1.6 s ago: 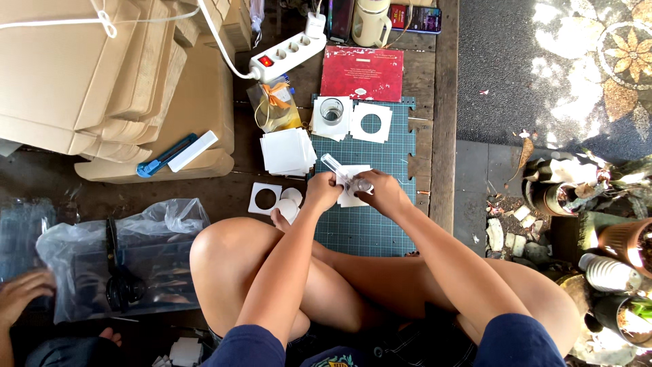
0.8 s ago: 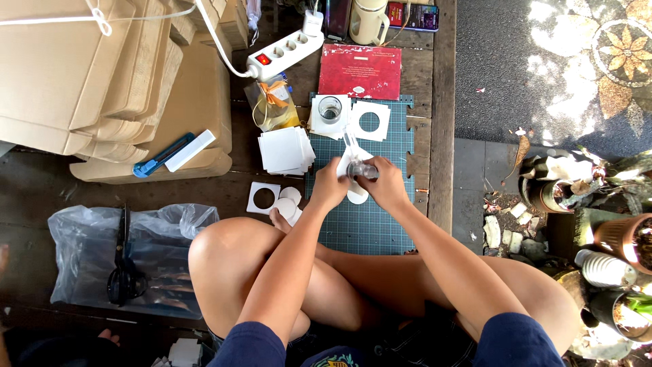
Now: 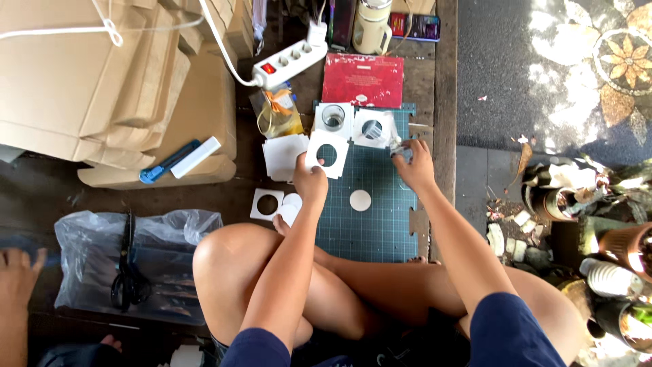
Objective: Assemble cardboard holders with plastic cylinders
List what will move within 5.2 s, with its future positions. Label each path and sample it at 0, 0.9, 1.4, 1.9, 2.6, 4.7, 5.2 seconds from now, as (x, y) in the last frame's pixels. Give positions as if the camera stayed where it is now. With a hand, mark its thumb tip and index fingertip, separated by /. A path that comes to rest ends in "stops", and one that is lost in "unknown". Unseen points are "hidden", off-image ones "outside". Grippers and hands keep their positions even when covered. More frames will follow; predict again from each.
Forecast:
clear plastic circle cutter arm with ring: (393, 137) (365, 198) (357, 207) (357, 207) (357, 207) (309, 178) (340, 176)
clear plastic cylindrical cutter knob: (373, 129) (373, 129) (376, 134) (388, 220) (378, 220) (369, 195) (375, 193)
white square card with round hole: (327, 154) (299, 131) (312, 125) (377, 138) (382, 127) (371, 131) (371, 131)
white paper disc: (360, 200) (360, 200) (360, 200) (360, 200) (360, 200) (301, 160) (294, 217)
stack of white cards with round holes: (373, 128) (373, 128) (373, 133) (383, 145) (382, 130) (371, 132) (371, 132)
left hand: (314, 171)/(315, 154) (296, 150)/(287, 145) (308, 150)/(299, 141) (359, 148)/(359, 141) (385, 155)/(377, 103) (311, 176)/(302, 178) (338, 192)/(327, 185)
right hand: (395, 156)/(402, 146) (361, 197)/(354, 189) (384, 146)/(381, 133) (390, 225)/(388, 211) (379, 229)/(371, 207) (384, 205)/(379, 196) (395, 198)/(376, 179)

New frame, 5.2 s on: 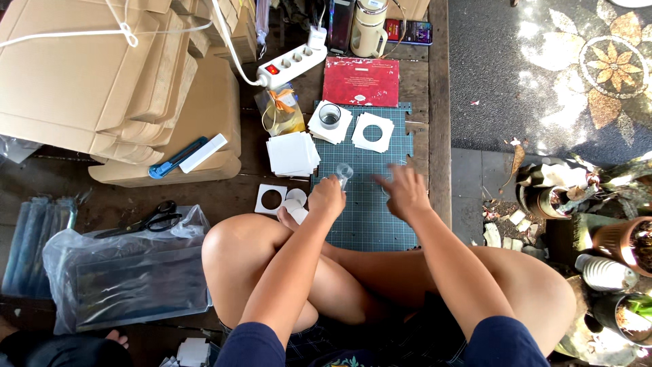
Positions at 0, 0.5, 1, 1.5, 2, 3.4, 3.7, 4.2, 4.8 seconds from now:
clear plastic circle cutter arm with ring: (343, 176) (342, 179) (341, 179) (347, 178) (359, 195) (362, 213) (377, 213) stops
clear plastic cylindrical cutter knob: (378, 192) (385, 189) (392, 186) (385, 189) (383, 188) (360, 192) (363, 192) (363, 188) (368, 186)
left hand: (343, 192)/(331, 186) (341, 194)/(329, 187) (339, 193)/(328, 187) (347, 194)/(335, 187) (361, 207)/(348, 201) (348, 211)/(339, 195) (301, 160)/(280, 156) (312, 165)/(265, 153) (314, 159)/(260, 152)
right hand: (398, 197)/(379, 179) (387, 201)/(372, 200) (367, 224)/(361, 228) (385, 199)/(382, 186) (381, 197)/(378, 181) (365, 196)/(353, 188) (364, 200)/(358, 181) (365, 198)/(365, 184) (369, 195)/(370, 182)

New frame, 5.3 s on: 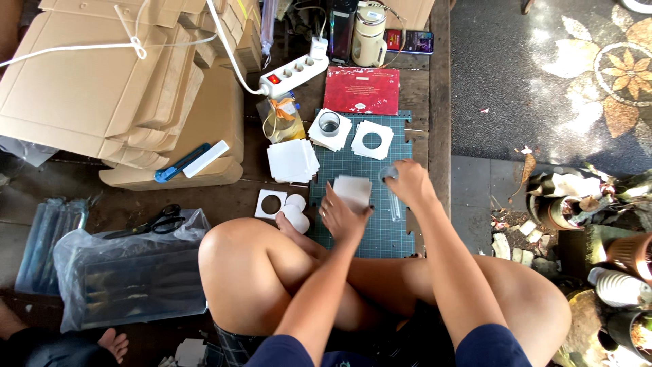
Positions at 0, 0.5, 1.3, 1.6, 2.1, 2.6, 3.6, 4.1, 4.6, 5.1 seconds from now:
clear plastic circle cutter arm with ring: (393, 199) (386, 205) (382, 209) (381, 219) (377, 221) stops
clear plastic cylindrical cutter knob: (390, 173) (380, 180) (374, 185) (367, 192) (360, 195) stops
plain white square card: (351, 193) (360, 203) (357, 201) stops
left hand: (371, 209)/(326, 184) (382, 220)/(340, 197) (354, 219)/(341, 176) (344, 220)/(349, 183) (348, 214)/(351, 181) (347, 215)/(352, 182) (350, 208)/(355, 188) stops
right hand: (386, 180)/(392, 172) (377, 188)/(381, 176) (373, 190)/(375, 179) (366, 199)/(366, 187) (363, 202)/(362, 190) (360, 203)/(361, 192) (360, 206)/(361, 187) (371, 191)/(364, 179) (360, 204)/(361, 192) (362, 206)/(363, 196)

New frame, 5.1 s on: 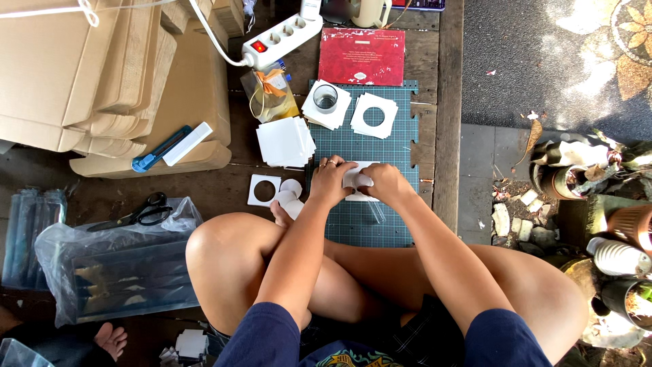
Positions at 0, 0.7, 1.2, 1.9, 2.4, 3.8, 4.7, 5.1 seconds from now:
left hand: (351, 190)/(355, 167) (347, 184)/(344, 156) (347, 185)/(349, 160) (349, 194)/(356, 168) (349, 193)/(356, 171) (345, 189)/(354, 167) stops
right hand: (363, 188)/(364, 177) (362, 187)/(362, 175) (386, 181)/(380, 160) (368, 185)/(363, 167) (365, 190)/(360, 177) (366, 189)/(363, 175) stops

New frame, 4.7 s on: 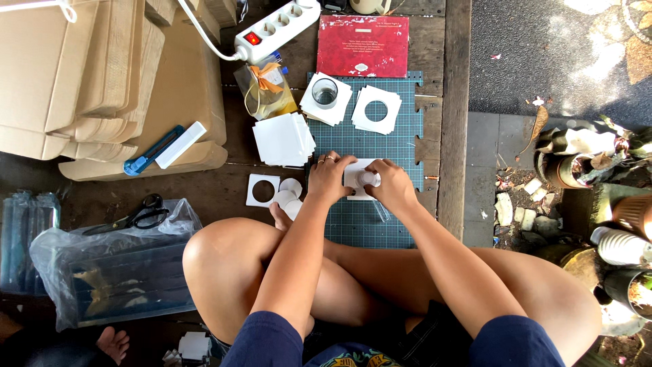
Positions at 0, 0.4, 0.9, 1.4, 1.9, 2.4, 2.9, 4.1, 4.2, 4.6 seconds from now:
clear plastic circle cutter arm with ring: (379, 207) (379, 207) (379, 207) (379, 207) (379, 207) (379, 207) (379, 207) (379, 207) (379, 207) (377, 222)
left hand: (350, 191)/(353, 162) (351, 191)/(353, 162) (351, 191)/(354, 162) (356, 187)/(360, 173) (354, 185)/(360, 173) (356, 185)/(360, 174) (362, 191)/(367, 173) (377, 148)/(369, 130) (378, 147)/(362, 128) (376, 150)/(360, 122)
right hand: (367, 188)/(369, 172) (365, 188)/(369, 172) (366, 189)/(368, 173) (364, 189)/(367, 174) (385, 170)/(382, 157) (366, 187)/(368, 176) (364, 185)/(366, 174) (365, 190)/(376, 182) (371, 198)/(380, 181) (380, 206)/(383, 179)

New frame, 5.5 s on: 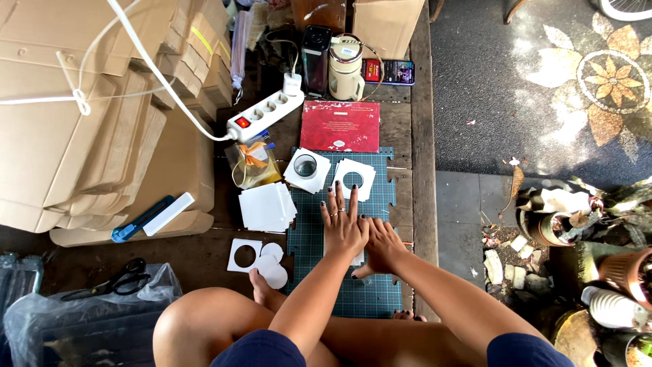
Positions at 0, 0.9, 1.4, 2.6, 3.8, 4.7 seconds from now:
left hand: (360, 219)/(354, 187) (366, 219)/(362, 187) (368, 221)/(365, 188) (368, 223)/(366, 191) (369, 220)/(367, 199) (372, 231)/(376, 207)
right hand: (356, 282)/(361, 224) (373, 261)/(371, 253) (382, 258)/(381, 247) (361, 206)/(361, 203) (353, 203)/(347, 205) (302, 233)/(307, 225)

